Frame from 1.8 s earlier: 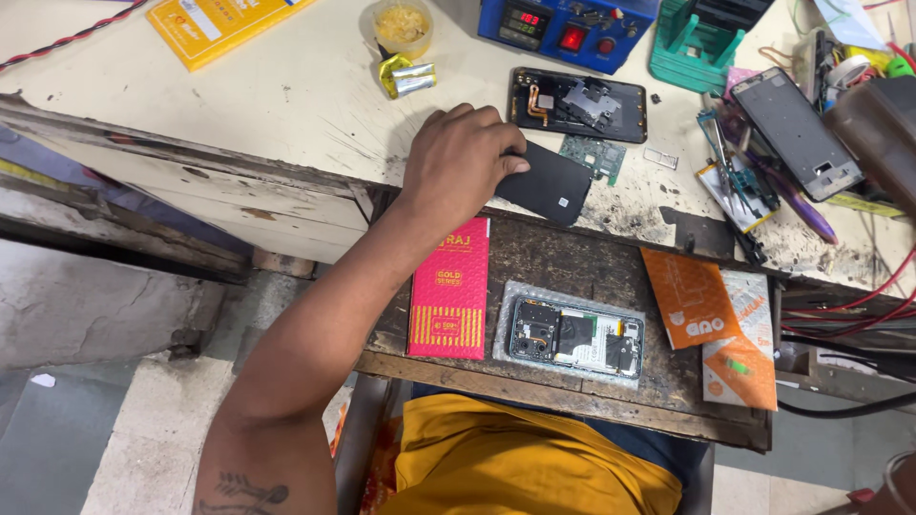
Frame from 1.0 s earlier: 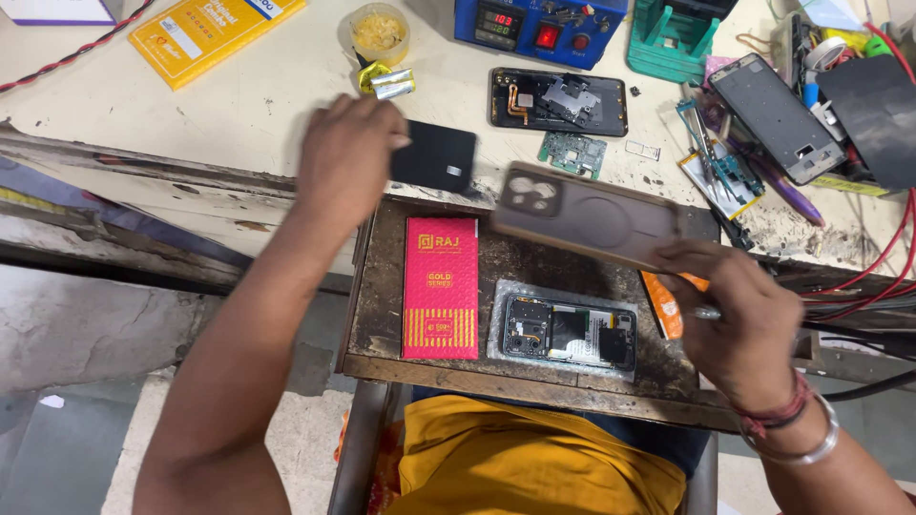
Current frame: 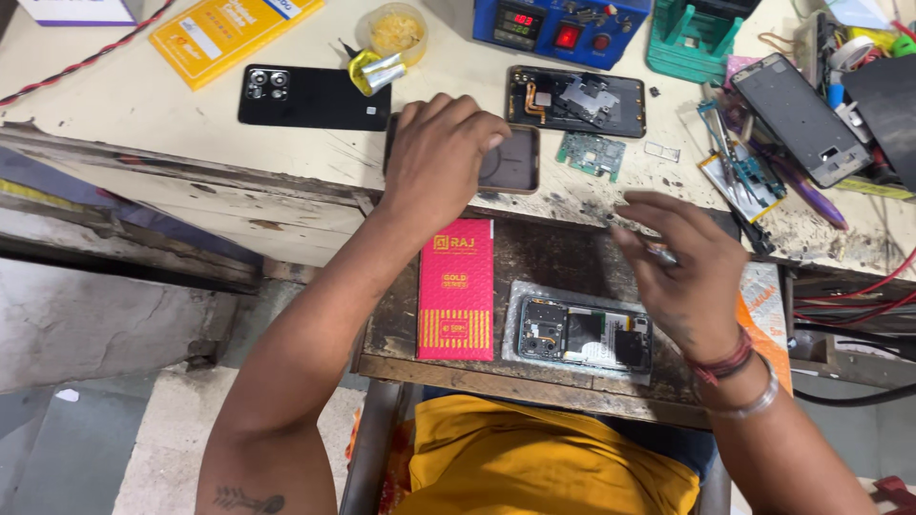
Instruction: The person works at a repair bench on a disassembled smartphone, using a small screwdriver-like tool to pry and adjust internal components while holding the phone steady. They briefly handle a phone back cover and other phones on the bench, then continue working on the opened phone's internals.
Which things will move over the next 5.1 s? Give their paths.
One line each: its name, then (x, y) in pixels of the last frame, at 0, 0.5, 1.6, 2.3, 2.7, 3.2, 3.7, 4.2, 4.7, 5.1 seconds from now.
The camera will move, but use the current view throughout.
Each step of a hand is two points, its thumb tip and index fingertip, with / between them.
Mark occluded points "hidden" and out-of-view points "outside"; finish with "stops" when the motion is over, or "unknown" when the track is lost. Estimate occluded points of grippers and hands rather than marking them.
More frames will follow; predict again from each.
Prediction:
small metal screwdriver: (655, 253) (697, 330) (696, 345) (661, 336) hidden hidden hidden hidden hidden (696, 345)
left hand: (485, 139)/(498, 136) (477, 192)/(485, 174) (583, 345)/(593, 314) (581, 344)/(586, 312) (580, 335)/(584, 306) (576, 327)/(578, 297) (576, 324)/(579, 292) (574, 325)/(581, 296) (572, 332)/(580, 307) (609, 328)/(610, 319)
right hand: (618, 233)/(624, 212) (691, 353)/(691, 321) (702, 354)/(700, 337) (689, 353)/(685, 345) (667, 336)/(668, 325) (662, 318)/(662, 307) (665, 316)/(663, 304) (666, 322)/(664, 315) (714, 344)/(683, 325) (696, 357)/(696, 337)

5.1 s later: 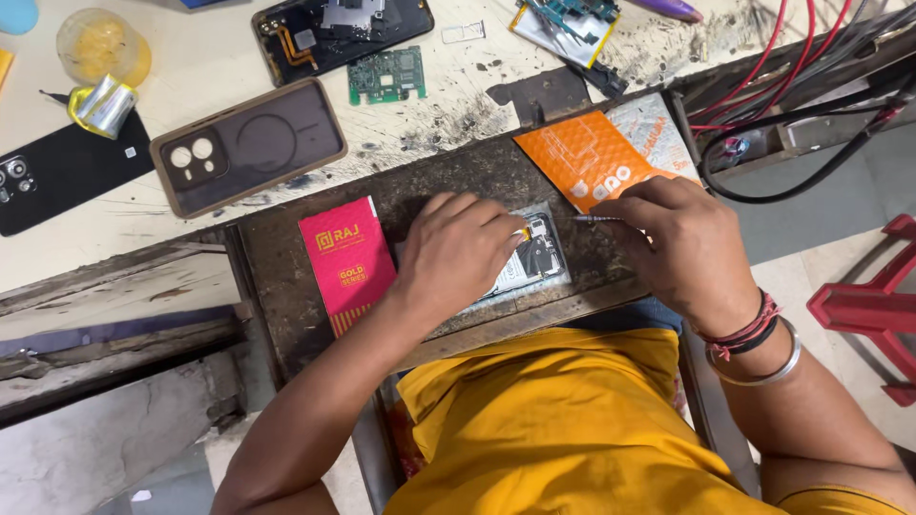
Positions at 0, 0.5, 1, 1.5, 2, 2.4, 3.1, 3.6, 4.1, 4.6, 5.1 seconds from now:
small metal screwdriver: (604, 217) (601, 214) (591, 223) (590, 216) (598, 221) (598, 220) (597, 240) (594, 242) hidden hidden hidden
left hand: (517, 241)/(517, 229) (518, 227)/(525, 219) (523, 223)/(526, 214) (538, 210)/(535, 203) (306, 119)/(308, 111) (284, 121)/(282, 91) (513, 305)/(518, 234) (509, 303)/(517, 235) (502, 300)/(507, 232) (499, 289)/(509, 222) (493, 283)/(505, 217)
right hand: (609, 229)/(600, 210) (607, 225)/(609, 207) (595, 226)/(597, 211) (599, 226)/(602, 208) (595, 226)/(599, 209) (598, 226)/(601, 208) (628, 252)/(609, 231) (626, 255)/(599, 234) (566, 266)/(569, 255) (561, 257)/(569, 248) (558, 249)/(561, 239)

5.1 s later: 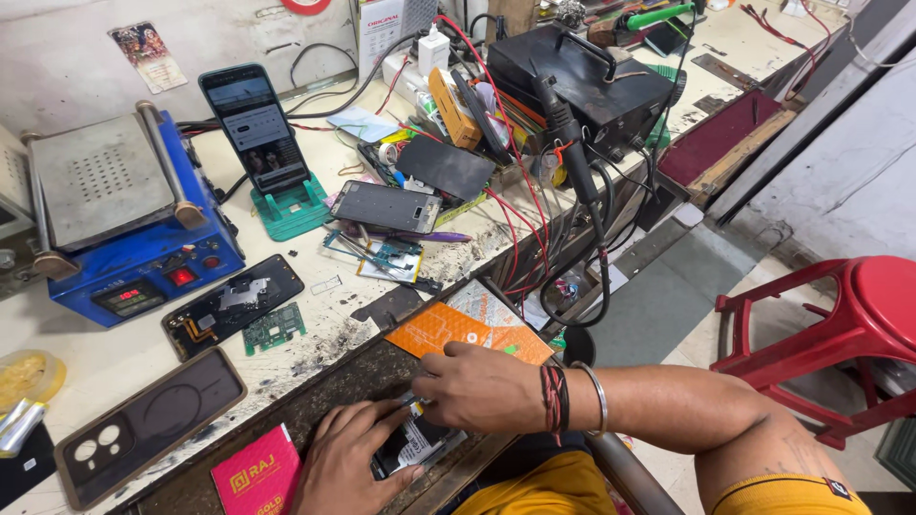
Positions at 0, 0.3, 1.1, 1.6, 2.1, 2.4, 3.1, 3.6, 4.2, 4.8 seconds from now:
small metal screwdriver: hidden hidden hidden hidden hidden (475, 366) (499, 349) (496, 358) (504, 379) (484, 405)
left hand: (414, 470)/(405, 404) (418, 474)/(406, 408) (438, 450)/(419, 404) (454, 396)/(443, 387) (444, 398)/(445, 393) (437, 394)/(437, 385) (429, 378)/(423, 376) (197, 356)/(195, 357) (402, 411)/(392, 397) (422, 445)/(413, 406)
right hand: (451, 414)/(451, 404) (458, 407)/(458, 397) (474, 389)/(464, 386) (479, 372)/(464, 372) (481, 375)/(452, 377) (497, 369)/(471, 360) (490, 358)/(489, 342) (487, 365)/(485, 348) (510, 385)/(498, 370) (501, 407)/(489, 399)

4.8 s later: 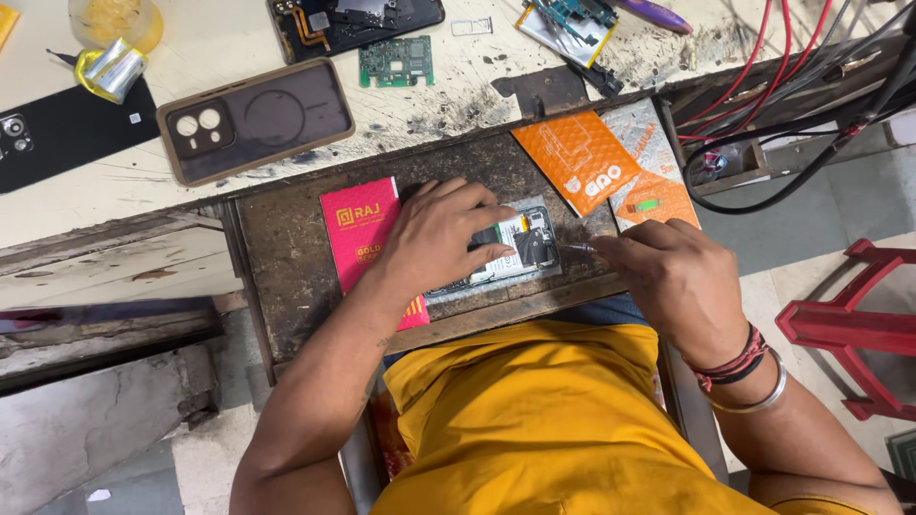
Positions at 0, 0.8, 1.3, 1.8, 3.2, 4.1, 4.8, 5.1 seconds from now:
small metal screwdriver: (591, 249) (588, 244) hidden hidden hidden hidden hidden (597, 219)
left hand: (505, 258)/(510, 217) (507, 259)/(512, 217) (507, 256)/(510, 216) (507, 255)/(509, 214) (517, 245)/(519, 209) (554, 249)/(546, 230) (550, 246)/(545, 232) (539, 237)/(537, 226)
right hand: (610, 260)/(600, 245) (617, 255)/(592, 242) (592, 253)/(592, 244) (591, 255)/(585, 243) (593, 237)/(573, 223) (583, 243)/(562, 228) (592, 253)/(566, 242) (629, 239)/(599, 222)

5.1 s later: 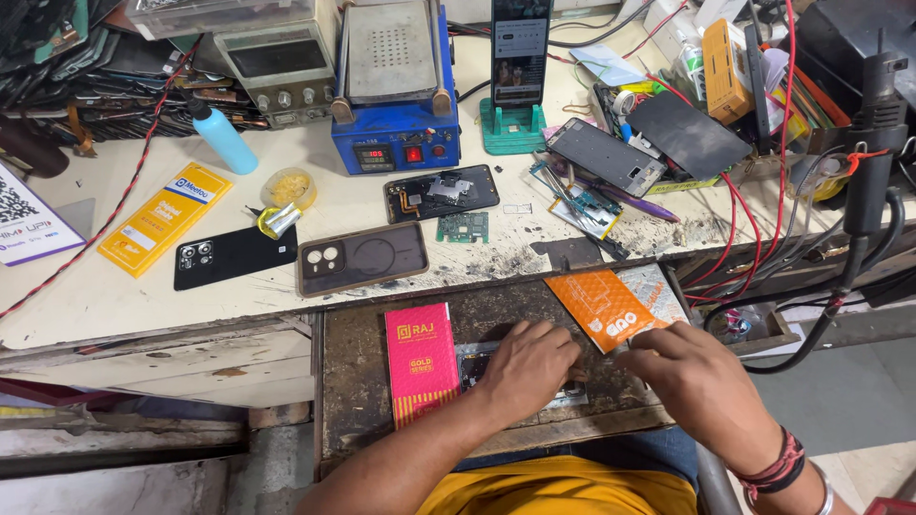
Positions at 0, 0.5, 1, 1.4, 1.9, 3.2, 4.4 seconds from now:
small metal screwdriver: (618, 358) (655, 353) (646, 352) (644, 352) (618, 394) (597, 390) hidden
left hand: (568, 373)/(566, 363) (581, 372)/(569, 358) (408, 236)/(396, 239) (405, 235)/(401, 234) (551, 396)/(555, 352) (554, 393)/(559, 349) (555, 391)/(561, 348)
right hand: (648, 378)/(620, 360) (644, 357)/(645, 341) (634, 355)/(640, 342) (634, 354)/(639, 339) (644, 408)/(631, 391) (627, 415)/(624, 400) (626, 405)/(612, 385)

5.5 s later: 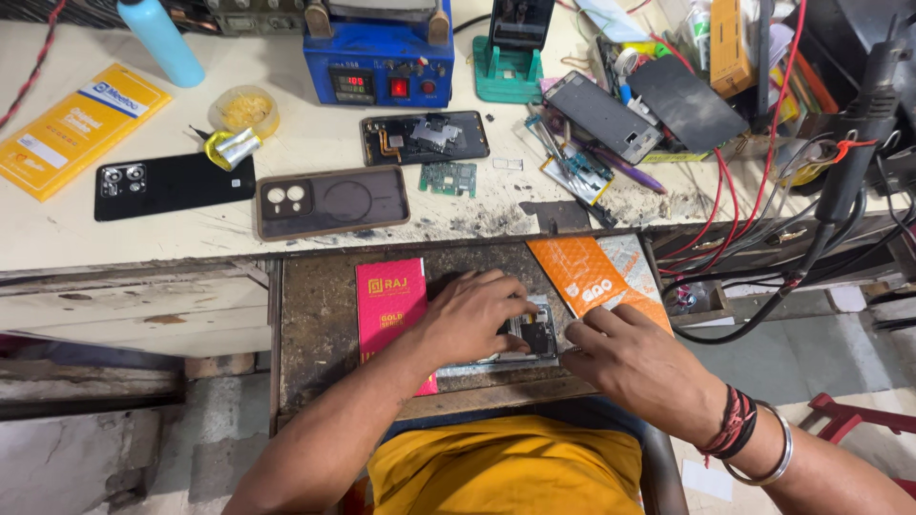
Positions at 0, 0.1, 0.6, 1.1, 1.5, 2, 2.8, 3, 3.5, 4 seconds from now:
small metal screwdriver: hidden hidden (565, 353) (609, 351) (602, 322) (589, 314) (585, 325) stops
left hand: (524, 353)/(533, 314) (524, 355)/(532, 316) (534, 378)/(547, 343) (543, 360)/(546, 356) (551, 351)/(547, 351) (560, 344)/(554, 344) stops
right hand: (596, 376)/(584, 364) (598, 372)/(586, 359) (609, 375)/(573, 351) (624, 362)/(609, 341) (607, 330)/(606, 313) (580, 316)/(583, 295) (570, 328)/(566, 297) stops

